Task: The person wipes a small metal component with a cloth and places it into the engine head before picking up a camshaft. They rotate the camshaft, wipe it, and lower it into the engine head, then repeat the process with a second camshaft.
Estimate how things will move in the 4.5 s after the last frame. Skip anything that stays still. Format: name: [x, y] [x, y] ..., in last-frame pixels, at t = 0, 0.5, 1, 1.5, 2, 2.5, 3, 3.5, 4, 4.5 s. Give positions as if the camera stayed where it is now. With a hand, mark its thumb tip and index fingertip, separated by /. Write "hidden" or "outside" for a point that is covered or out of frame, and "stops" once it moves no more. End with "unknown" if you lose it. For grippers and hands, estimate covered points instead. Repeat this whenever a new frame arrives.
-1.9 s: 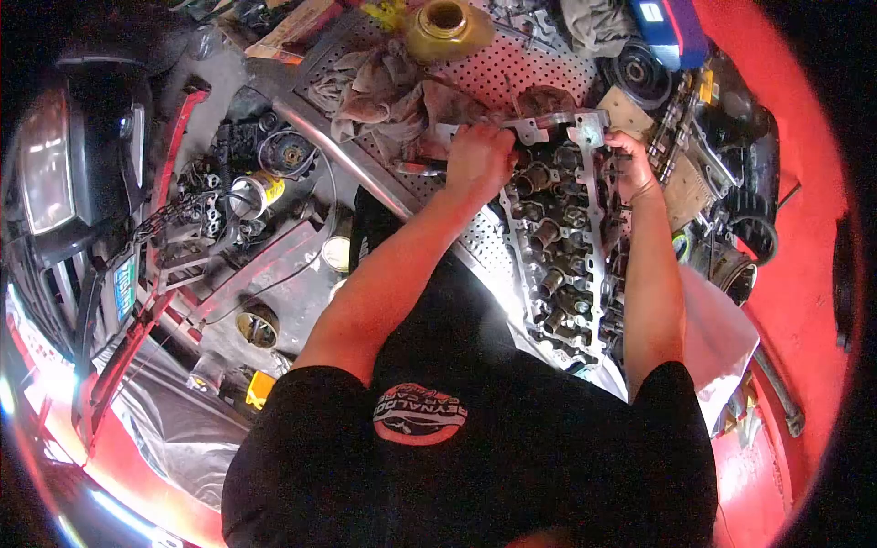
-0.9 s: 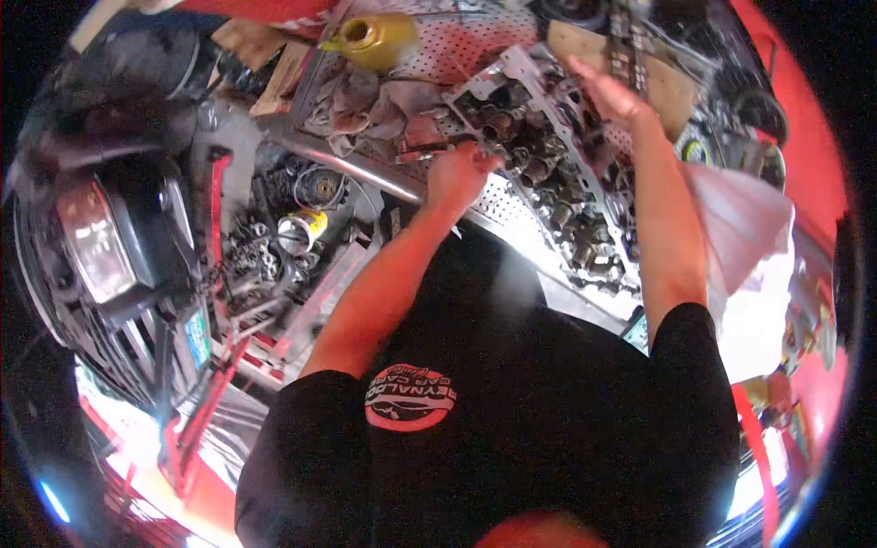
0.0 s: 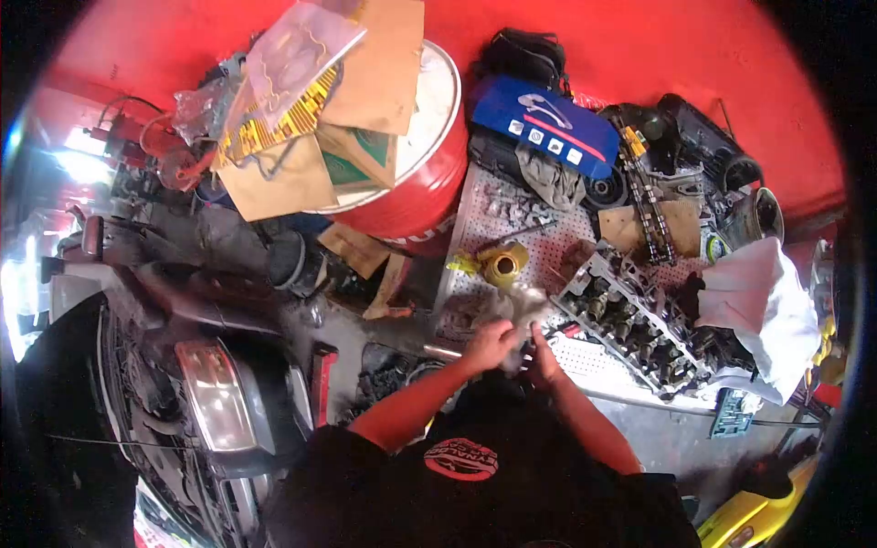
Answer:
camshaft with sprocket: [648, 195] [648, 195] [648, 195] [648, 195] [648, 195] [648, 195] [644, 184] [663, 183] [698, 244] [659, 400]
left hand: [514, 332]/[512, 331] [526, 376]/[539, 354] [513, 329]/[508, 316] [516, 358]/[520, 341] [482, 383]/[478, 395] [493, 387]/[479, 390] [467, 438]/[460, 442] [467, 426]/[464, 429] [475, 393]/[467, 403] [480, 389]/[471, 388]
right hand: [537, 323]/[512, 333] [542, 323]/[521, 328] [535, 347]/[533, 325] [542, 316]/[536, 323] [579, 437]/[559, 439] [669, 248]/[678, 239] [645, 198]/[651, 187] [659, 187]/[655, 183] [679, 268]/[672, 249] [637, 412]/[646, 390]

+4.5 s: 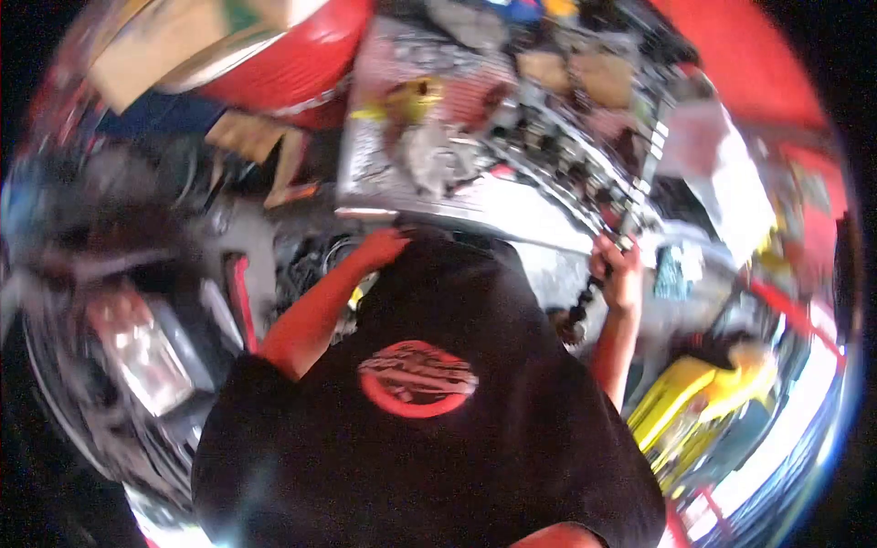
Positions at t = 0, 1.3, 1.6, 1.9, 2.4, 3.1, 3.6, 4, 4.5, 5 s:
camshaft with sprocket: [625, 226] [586, 257] [579, 223] [588, 204] [573, 201] [647, 182] [593, 222] [636, 220] [638, 218] [624, 219]
left hand: [409, 242]/[398, 244] [499, 232]/[504, 224] [493, 190]/[497, 179] [504, 166]/[512, 155] [471, 188]/[475, 178] [517, 190]/[524, 169] [471, 200]/[475, 182] [523, 129]/[563, 124] [524, 115]/[552, 107] [521, 124]/[546, 118]
right hand: [603, 239]/[606, 217] [590, 264]/[592, 241] [586, 232]/[586, 212] [594, 214]/[592, 194] [577, 209]/[577, 205] [764, 287]/[781, 257] [676, 243]/[664, 228] [687, 266]/[676, 247] [687, 273]/[683, 256] [671, 268]/[662, 249]

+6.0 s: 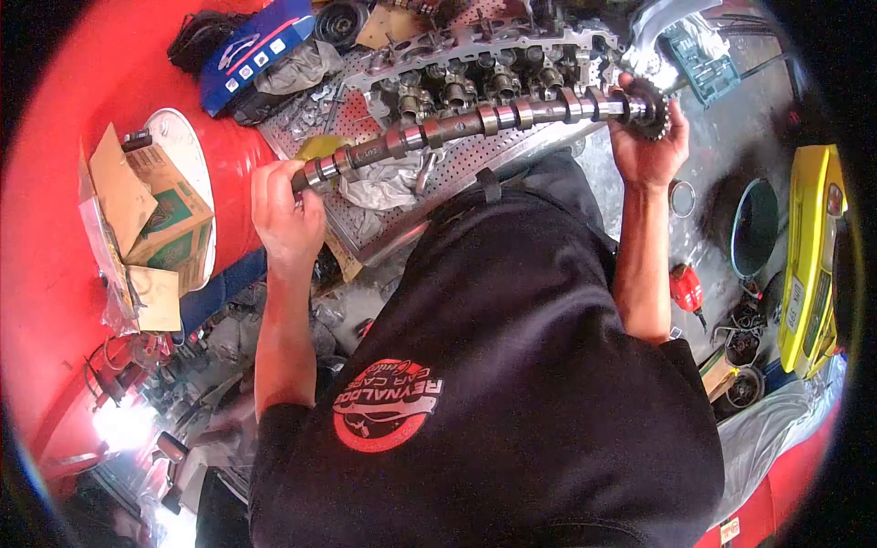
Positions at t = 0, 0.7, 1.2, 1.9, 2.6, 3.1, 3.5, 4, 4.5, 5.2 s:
camshaft with sprocket: [473, 123] [493, 132] [470, 167] [480, 174] [477, 179] [481, 177] [478, 188] [474, 189] [464, 190] [475, 175]
left hand: [299, 183]/[297, 164] [330, 193]/[327, 166] [347, 218]/[341, 205] [351, 192]/[357, 195] [334, 178]/[338, 195] [342, 179]/[353, 210] [351, 184]/[365, 201] [342, 187]/[359, 208] [343, 189]/[362, 221] [344, 180]/[367, 193]
right hand: [677, 108]/[641, 78] [676, 106]/[639, 80] [608, 126]/[581, 126] [603, 144]/[580, 159] [619, 152]/[591, 168] [616, 154]/[596, 143] [599, 160]/[587, 169] [599, 147]/[593, 181] [599, 152]/[593, 182] [615, 135]/[601, 144]

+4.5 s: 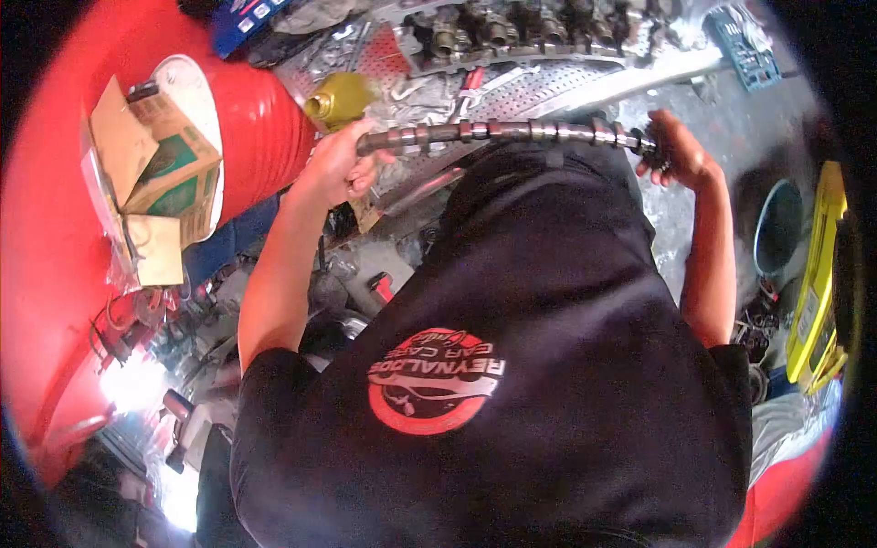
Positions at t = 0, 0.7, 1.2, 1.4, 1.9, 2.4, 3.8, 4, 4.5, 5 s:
camshaft with sprocket: [507, 132] [521, 115] [584, 91] [589, 108] [550, 121] [606, 132] [674, 176] [732, 200] [768, 265] [643, 130]
left hand: [368, 121]/[388, 158] [370, 112]/[395, 128] [369, 64]/[398, 58] [359, 73]/[387, 58] [329, 103]/[342, 63] [360, 88]/[398, 83] [490, 79]/[463, 22] [582, 144]/[616, 73] [611, 184]/[614, 157] [537, 119]/[540, 95]
right hand: [652, 112]/[642, 143] [671, 96]/[655, 104] [827, 214]/[816, 164] [835, 229]/[826, 208] [739, 134]/[709, 136] [775, 213]/[773, 178] unknown

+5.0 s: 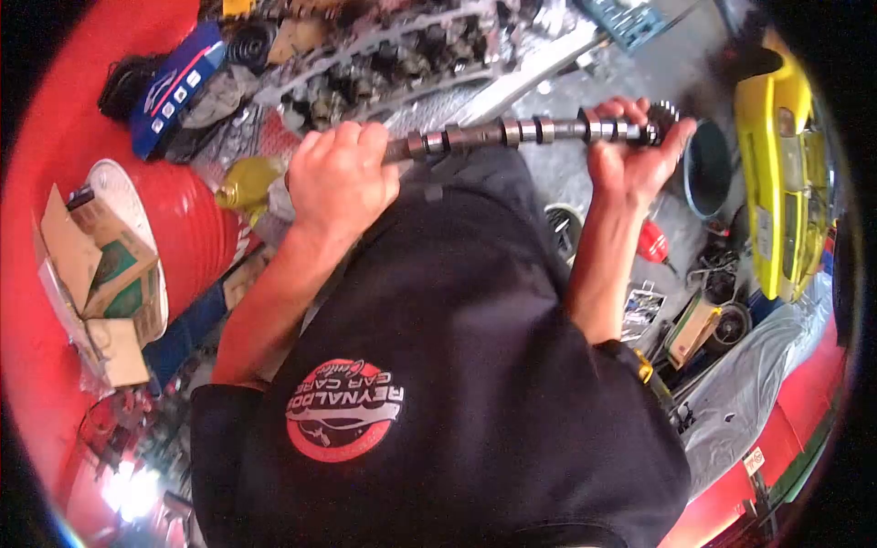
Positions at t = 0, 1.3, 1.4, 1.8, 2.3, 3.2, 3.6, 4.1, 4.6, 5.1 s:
camshaft with sprocket: [480, 136] [439, 168] [438, 165] [454, 143] [385, 155] [351, 153] [374, 155] [317, 179] [313, 177] [329, 134]
left hand: [383, 163]/[376, 143] [396, 222]/[395, 208] [403, 214]/[393, 209] [380, 190]/[366, 166] [286, 186]/[277, 168] [259, 180]/[229, 182] [233, 179]/[201, 188] [199, 195]/[160, 214] [199, 186]/[167, 201] [180, 226]/[157, 196]
right hand: [697, 133]/[647, 109] [622, 69]/[612, 85] [622, 69]/[613, 85] [723, 147]/[640, 55] [591, 110]/[569, 85] [577, 124]/[539, 63] [559, 87]/[519, 85] [479, 140]/[467, 122] [500, 155]/[484, 96] [560, 159]/[545, 91]

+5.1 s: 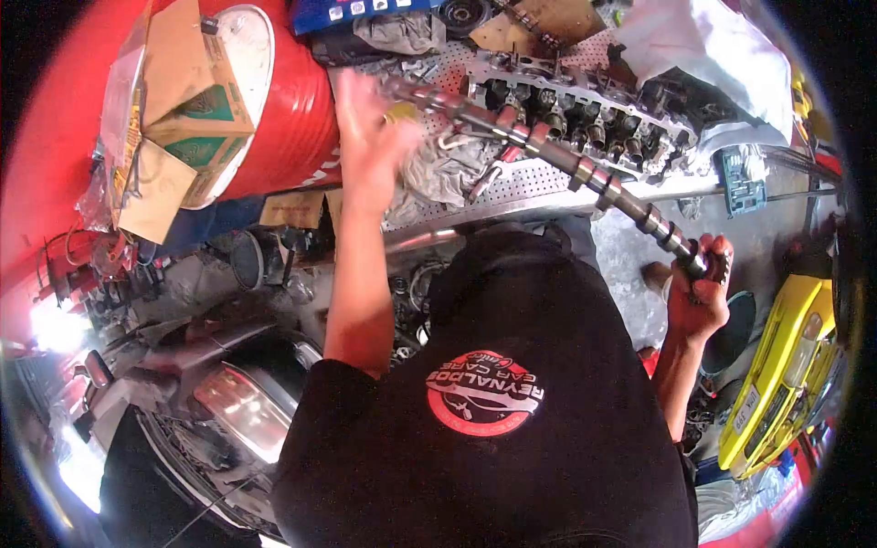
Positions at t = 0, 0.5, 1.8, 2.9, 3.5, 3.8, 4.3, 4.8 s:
camshaft with sprocket: [555, 155] [588, 203] [633, 215] [603, 203] [602, 206] [602, 210] [636, 227] [621, 225]
left hand: [418, 124]/[375, 73] [471, 100]/[501, 85] [456, 108]/[492, 66] [457, 113]/[493, 86] [462, 124]/[494, 102] [460, 133]/[494, 115] [475, 127]/[512, 107] [485, 132]/[536, 116]
right hand: [706, 292]/[717, 244] [736, 311]/[720, 280] [752, 302]/[755, 276] [716, 246]/[711, 239] [719, 245]/[701, 233] [719, 250]/[702, 235] [750, 293]/[745, 284] [730, 272]/[721, 259]

